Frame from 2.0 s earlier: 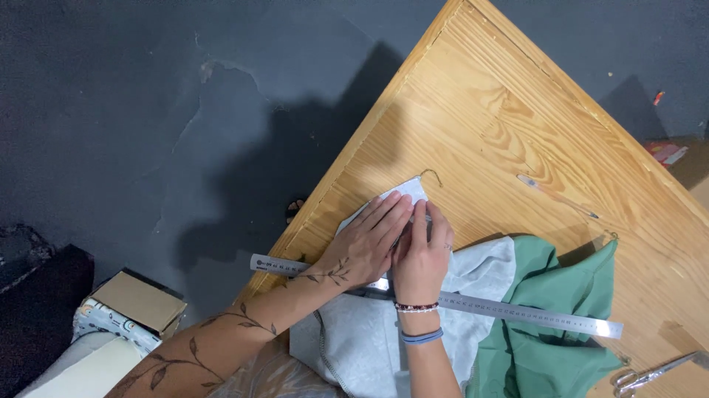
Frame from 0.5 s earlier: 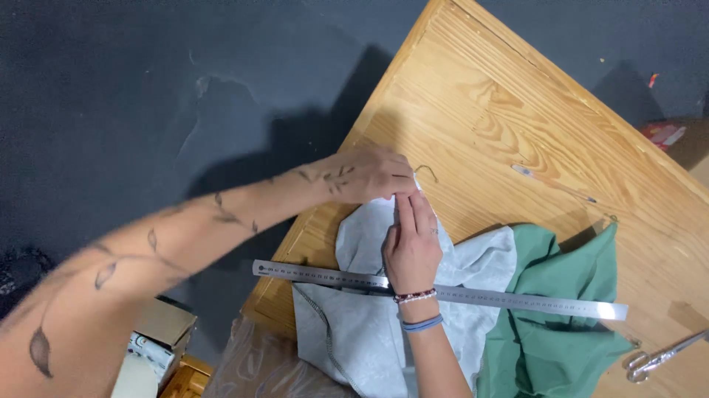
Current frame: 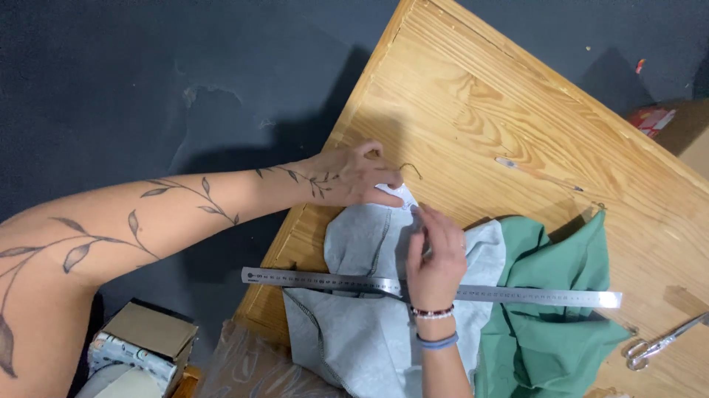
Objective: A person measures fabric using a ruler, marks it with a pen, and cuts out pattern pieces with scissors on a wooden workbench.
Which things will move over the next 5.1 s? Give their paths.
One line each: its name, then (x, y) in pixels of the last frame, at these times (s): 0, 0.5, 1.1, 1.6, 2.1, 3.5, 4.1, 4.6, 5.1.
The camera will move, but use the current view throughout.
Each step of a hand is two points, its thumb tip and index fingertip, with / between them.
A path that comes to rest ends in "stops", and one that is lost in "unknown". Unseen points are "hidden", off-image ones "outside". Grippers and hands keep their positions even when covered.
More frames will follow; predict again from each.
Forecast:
white paper triangle template: (395, 195) (399, 196) (401, 194) (400, 198) (400, 198) (400, 198) (400, 198) (400, 198) (446, 143)
clear ballpoint pen: (539, 175) (539, 175) (487, 258) (419, 240) (384, 233) (435, 247) (443, 250) (458, 250) (544, 236)
left hand: (383, 194)/(388, 194) (386, 190)/(392, 196) (393, 188)/(386, 190) (386, 183)/(384, 189) (397, 196)/(383, 187) (397, 202)/(389, 191) (394, 181)/(387, 191) (395, 186)/(388, 194) (409, 138)/(446, 148)
right hand: (419, 227)/(416, 208) (466, 225)/(469, 198) (458, 234)/(465, 240) (406, 230)/(417, 239) (375, 228)/(384, 235) (425, 239)/(437, 248) (429, 239)/(438, 249) (448, 241)/(461, 253) (543, 230)/(542, 228)

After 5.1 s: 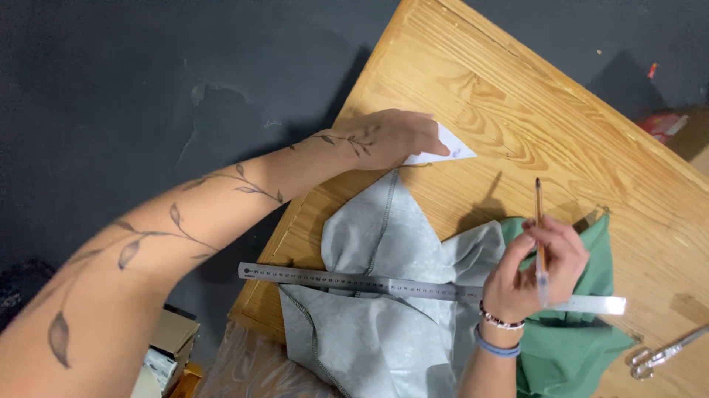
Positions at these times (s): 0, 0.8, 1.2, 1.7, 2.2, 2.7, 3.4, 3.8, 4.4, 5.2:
clear ballpoint pen: (541, 241) (664, 300) (655, 291) (655, 291) (655, 291) (655, 291) hidden hidden hidden hidden
metal scissors: (669, 351) (669, 351) (669, 351) (660, 347) (586, 298) (490, 235) (485, 232) (473, 226) (474, 230) (461, 227)
left hand: (408, 141)/(445, 151) (348, 213)/(347, 196) (379, 216)/(368, 204) (393, 223)/(397, 213) (398, 231)/(411, 204) (394, 234)/(405, 213) (391, 229)/(404, 206) (390, 226)/(406, 205) (388, 227)/(405, 203) (385, 232)/(406, 205)
right hand: (540, 235)/(539, 233) (645, 325)/(654, 301) (628, 330)/(636, 314) (639, 357)/(626, 379) unknown

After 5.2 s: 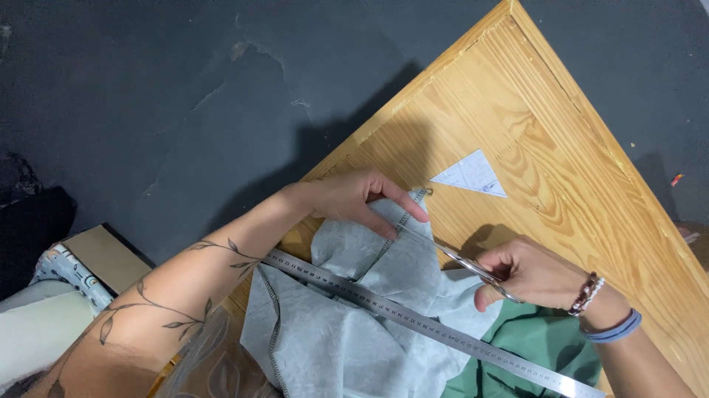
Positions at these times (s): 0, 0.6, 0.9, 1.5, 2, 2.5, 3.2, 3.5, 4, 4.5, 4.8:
metal scissors: (469, 264) (459, 259) (451, 255) (448, 253) (439, 249) (434, 243) (430, 242) (469, 264) (427, 369) outside outside
grey and green sewn fabric: (443, 349) (443, 349) (443, 349) (443, 349) (443, 349) (443, 349) (443, 349) (443, 349) (453, 359) (443, 358) (441, 372)
long steel ruler: (421, 324) (421, 324) (421, 324) (421, 324) (421, 324) (421, 324) (421, 324) (421, 324) (421, 324) (422, 312) (428, 337)
left hand: (395, 242)/(426, 220) (379, 235)/(409, 217) (375, 236)/(408, 217) (372, 237)/(406, 216) (353, 231)/(390, 210) (353, 232)/(392, 209) (357, 235)/(398, 209) (366, 217)/(385, 197) (261, 301)/(256, 276) (277, 336)/(289, 292) outside/(264, 351)
right hand: (474, 311)/(504, 296) (467, 299)/(483, 303) (455, 301)/(489, 282) (454, 296)/(468, 299) (447, 294)/(476, 287) (441, 286)/(451, 290) (438, 282)/(451, 283) (474, 321)/(484, 317) outside outside outside

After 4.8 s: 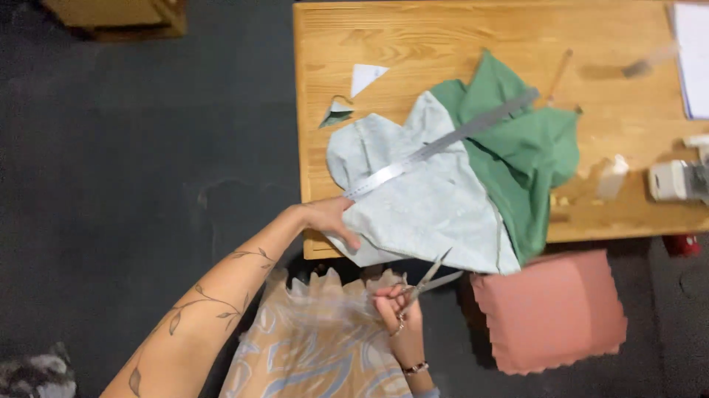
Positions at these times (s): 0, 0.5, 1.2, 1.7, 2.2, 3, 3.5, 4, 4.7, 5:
metal scissors: (419, 289) (420, 272) (395, 294) (395, 299) (334, 297) (346, 287) (345, 288) (348, 273) (346, 273) (349, 261)
grey and green sewn fabric: (465, 171) (470, 168) (468, 178) (467, 180) (472, 190) (466, 206) (466, 206) (467, 207) (464, 199) (464, 197)
long steel ruler: (427, 151) (436, 148) (431, 156) (419, 164) stops
left hand: (358, 247)/(364, 228) (401, 232)/(375, 219) (391, 205)/(393, 205) (374, 236)/(397, 232) (362, 241)/(388, 245) (363, 242)/(392, 246) (359, 243)/(388, 245) (360, 241)/(391, 244) (351, 229)/(380, 229) (348, 231)/(377, 230)
right hand: (381, 300)/(391, 298) (389, 268)/(382, 271) (366, 261)/(367, 279) (368, 266)/(367, 281) (299, 324)/(321, 327) (323, 307)/(343, 321) (321, 308)/(342, 326) (324, 294)/(342, 308) (323, 294)/(341, 311) (324, 283)/(342, 297)

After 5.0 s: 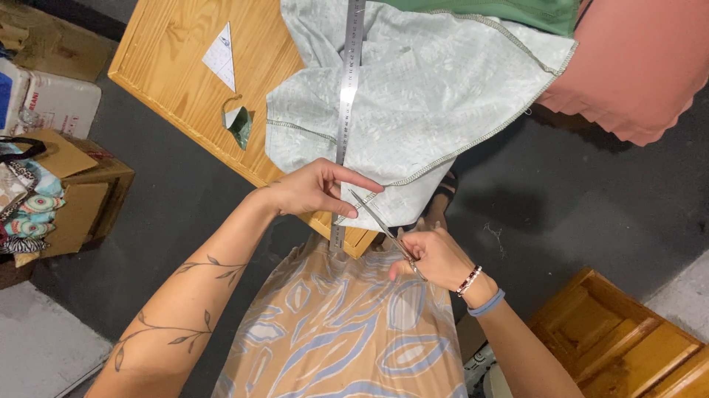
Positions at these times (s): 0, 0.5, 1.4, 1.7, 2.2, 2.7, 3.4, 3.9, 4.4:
metal scissors: (388, 231) (389, 233) (385, 230) (385, 229) (381, 224) (380, 226) (402, 226) (418, 184) outside
grey and green sewn fabric: (423, 57) (423, 57) (423, 56) (424, 56) (424, 53) (422, 52) (396, 17) (396, 17) (408, 7)
triangular grey fabric scrap: hidden hidden hidden hidden hidden hidden (230, 127) (254, 92) (236, 79)
left hand: (351, 219)/(376, 188) (347, 210)/(371, 178) (341, 208)/(367, 171) (340, 208)/(365, 171) (339, 209)/(364, 171) (336, 211)/(363, 171) (207, 125)/(218, 89) (242, 84)/(245, 63) outside
right hand: (385, 273)/(414, 266) (385, 271)/(418, 269) (377, 268)/(410, 266) (380, 267)/(411, 266) (375, 265)/(406, 259) (371, 267)/(405, 260) (393, 261)/(398, 267) (393, 225)/(397, 246) (555, 21)/(577, 16)

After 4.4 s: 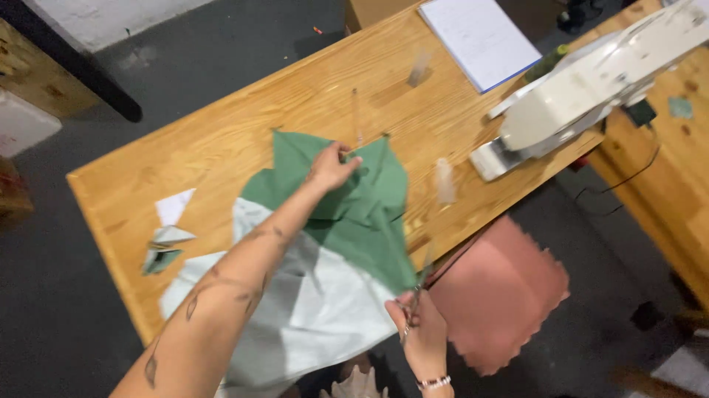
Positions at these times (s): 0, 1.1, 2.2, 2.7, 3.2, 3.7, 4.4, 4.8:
metal scissors: (418, 290) (451, 181) (435, 187) (439, 192) (444, 190) (446, 192) (440, 200) (446, 198)
grey and green sewn fabric: (316, 245) (342, 194) (345, 153) (337, 173) (330, 178) (332, 173) (332, 177) (331, 169)
left hand: (359, 161)/(347, 151) (399, 159)/(408, 153) (384, 149)/(396, 133) (363, 161)/(380, 139) (342, 151)/(374, 147) (340, 151)/(372, 149) (343, 152)/(375, 147) (342, 146)/(374, 138)
right hand: (389, 307)/(402, 309) (460, 214)/(483, 188) (465, 182)/(468, 176) (477, 212)/(475, 178) (478, 183)/(477, 172) (477, 191)/(483, 172) (479, 225)/(475, 174) (477, 193)/(478, 180)

